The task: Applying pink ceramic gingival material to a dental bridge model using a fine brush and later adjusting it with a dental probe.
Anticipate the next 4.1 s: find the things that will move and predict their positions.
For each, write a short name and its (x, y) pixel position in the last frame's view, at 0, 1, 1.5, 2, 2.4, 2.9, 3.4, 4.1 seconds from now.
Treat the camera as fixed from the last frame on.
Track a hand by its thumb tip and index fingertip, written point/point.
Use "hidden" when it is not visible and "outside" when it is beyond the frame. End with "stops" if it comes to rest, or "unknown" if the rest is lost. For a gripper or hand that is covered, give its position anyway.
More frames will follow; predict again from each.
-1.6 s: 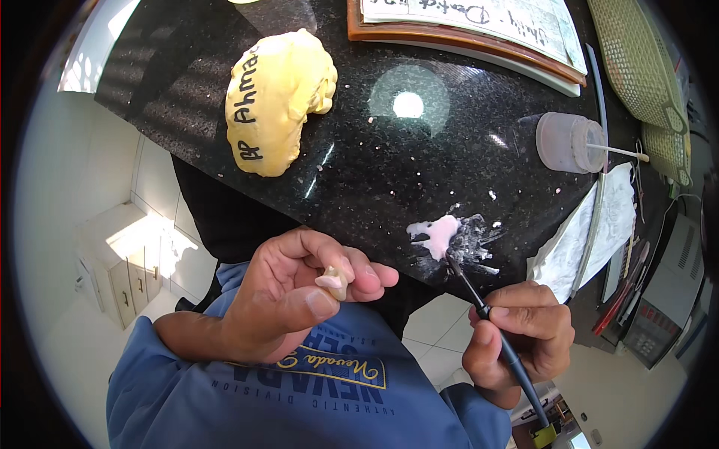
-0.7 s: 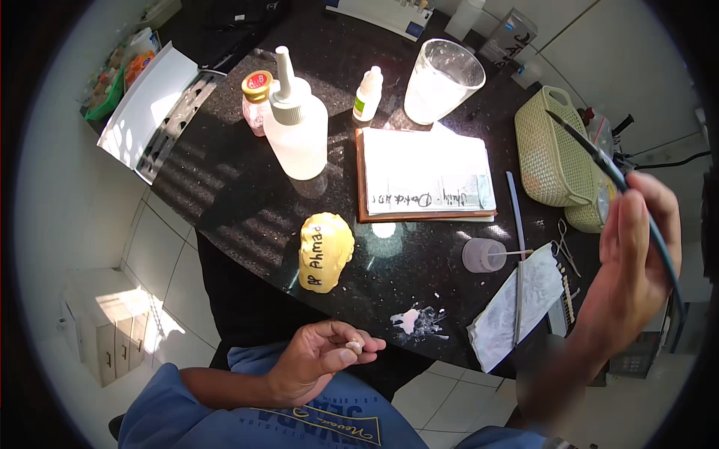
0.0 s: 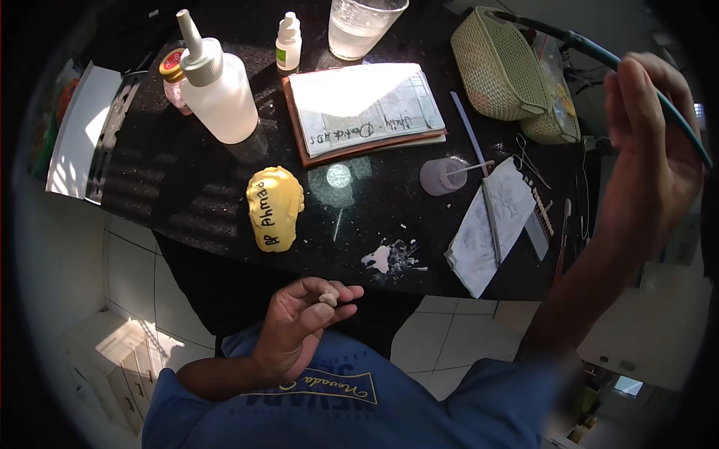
small dental bridge with pink gum: (328, 300) (330, 306) (331, 306) (332, 306) (333, 305) (336, 306) (336, 306) (343, 304)
dark-handled fine brush: (616, 63) (452, 314) (451, 312) (449, 313) (449, 313) (453, 314) (452, 315) (454, 308)
right hand: (623, 78)/(610, 61) (422, 308)/(438, 295) (425, 306)/(440, 294) (422, 309)/(438, 297) (422, 309)/(437, 296) (429, 306)/(440, 295) (426, 308)/(439, 296) (439, 315)/(444, 296)

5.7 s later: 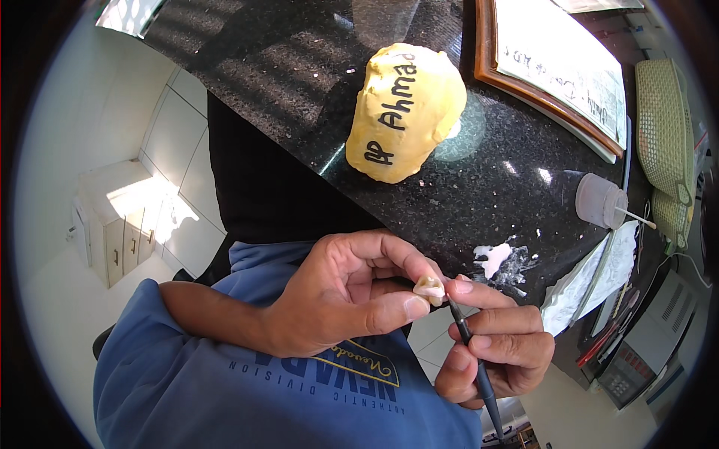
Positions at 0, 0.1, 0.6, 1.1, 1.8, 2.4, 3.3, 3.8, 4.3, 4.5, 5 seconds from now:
dark-handled fine brush: (476, 363) (477, 362) (478, 362) (519, 354) (519, 354) (493, 366) (477, 359) stops
right hand: (437, 348)/(477, 335) (438, 349)/(479, 335) (443, 350)/(486, 338) (490, 312)/(518, 317) (488, 312)/(517, 317) (462, 341)/(505, 336) (432, 341)/(472, 332) (434, 345)/(473, 334) (449, 343)/(478, 335) (449, 343)/(481, 333) (436, 341)/(475, 329)

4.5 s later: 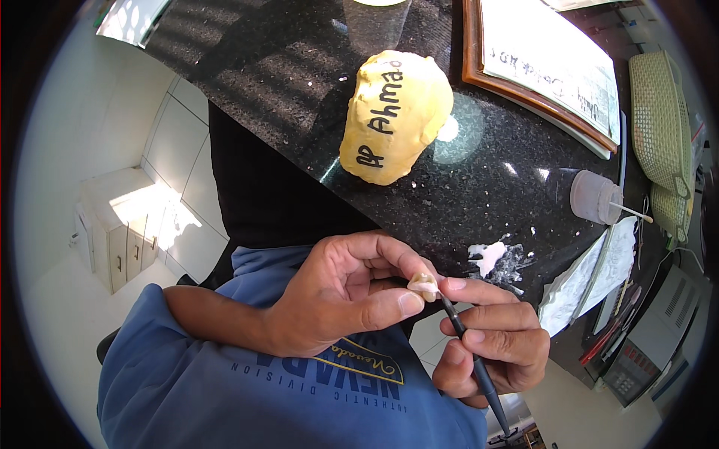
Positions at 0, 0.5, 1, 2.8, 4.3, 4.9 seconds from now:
small dental bridge with pink gum: (424, 286) (423, 287) (423, 287) (427, 286) (423, 301) (424, 302)
dark-handled fine brush: (475, 358) (477, 356) (475, 355) (475, 357) (508, 361) (506, 363)
right hand: (445, 341)/(476, 330) (432, 339)/(470, 327) (430, 340)/(470, 328) (431, 340)/(467, 331) (460, 356)/(484, 341) (461, 356)/(487, 341)

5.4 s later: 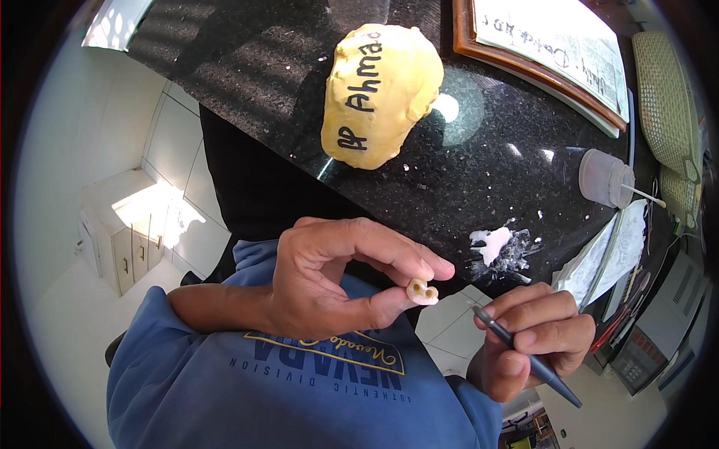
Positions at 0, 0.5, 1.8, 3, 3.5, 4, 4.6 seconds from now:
small dental bridge with pink gum: (422, 293) (417, 268) hidden (422, 272) (422, 272) (414, 273) (421, 282)
dark-handled fine brush: (528, 356) (494, 351) (490, 350) (490, 350) (488, 352) (487, 353) (500, 351)
left hand: (417, 303)/(415, 271) (400, 281)/(421, 253) unknown
right hand: (484, 354)/(512, 334) (445, 340)/(497, 325) (435, 343)/(490, 326) (433, 347)/(487, 330) (433, 348)/(489, 331) (430, 345)/(483, 330) (460, 347)/(495, 327)

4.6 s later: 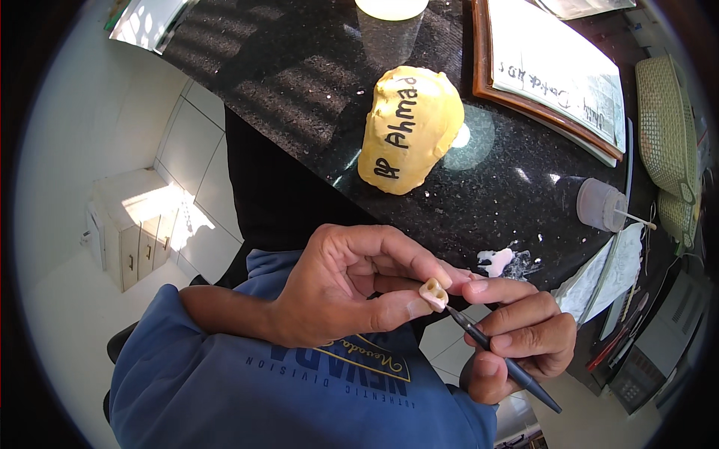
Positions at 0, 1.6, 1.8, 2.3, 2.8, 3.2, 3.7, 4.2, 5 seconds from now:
small dental bridge with pink gum: (434, 295) (443, 290) (442, 290) (447, 288) (442, 299) (440, 299) (436, 300) (437, 300) (446, 299)
dark-handled fine brush: (502, 358) (494, 358) (495, 358) (550, 363) (533, 360) (529, 350) (527, 347) (527, 347) (504, 360)
left hand: (422, 302)/(432, 282) (429, 311)/(435, 284) (429, 308)/(435, 284) (434, 304)/(434, 280) (435, 314)/(439, 293) (431, 311)/(431, 289) (428, 317)/(430, 292) (427, 319)/(432, 292) (433, 316)/(437, 295)
right hand: (466, 354)/(498, 337) (453, 352)/(497, 337) (454, 353)/(499, 335) (523, 347)/(560, 340) (515, 321)/(536, 317) (505, 307)/(527, 306) (500, 315)/(527, 314) (499, 312)/(524, 310) (463, 341)/(500, 329)

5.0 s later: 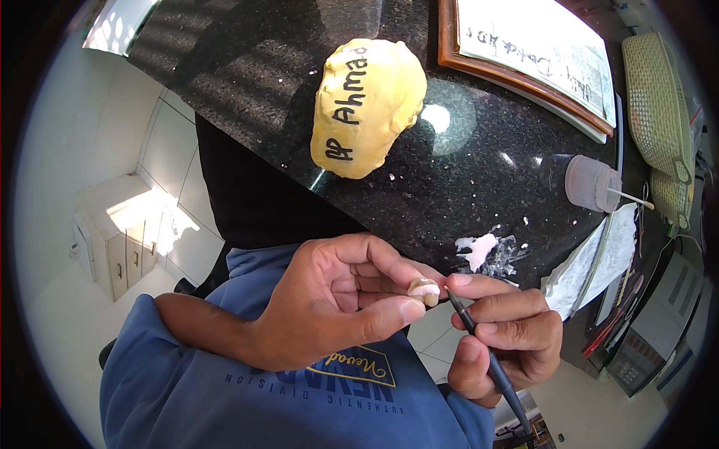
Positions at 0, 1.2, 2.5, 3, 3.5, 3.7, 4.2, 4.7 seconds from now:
small dental bridge with pink gum: (424, 292) (425, 293) (420, 291) (452, 333) (544, 304) (567, 298) (579, 304) (580, 304)
dark-handled fine brush: (490, 359) (490, 358) (551, 367) (628, 232) (622, 229) stops
white paper tissue: (593, 262) (593, 262) (593, 262) (593, 262) (603, 261) (607, 266) (616, 270) (624, 275)
left hand: (410, 311)/(414, 287) (410, 314)/(419, 287) (416, 313)/(417, 289) (446, 352)/(451, 324) (532, 317)/(536, 298) (559, 312)/(558, 293) (575, 313)/(570, 299) (576, 317)/(572, 298)
right hand: (445, 337)/(485, 323) (445, 334)/(481, 322) (501, 365)/(564, 348) (601, 286)/(625, 268) (556, 279)/(572, 277) (578, 291)/(589, 288) (588, 308)/(612, 299) (586, 317)/(610, 307)

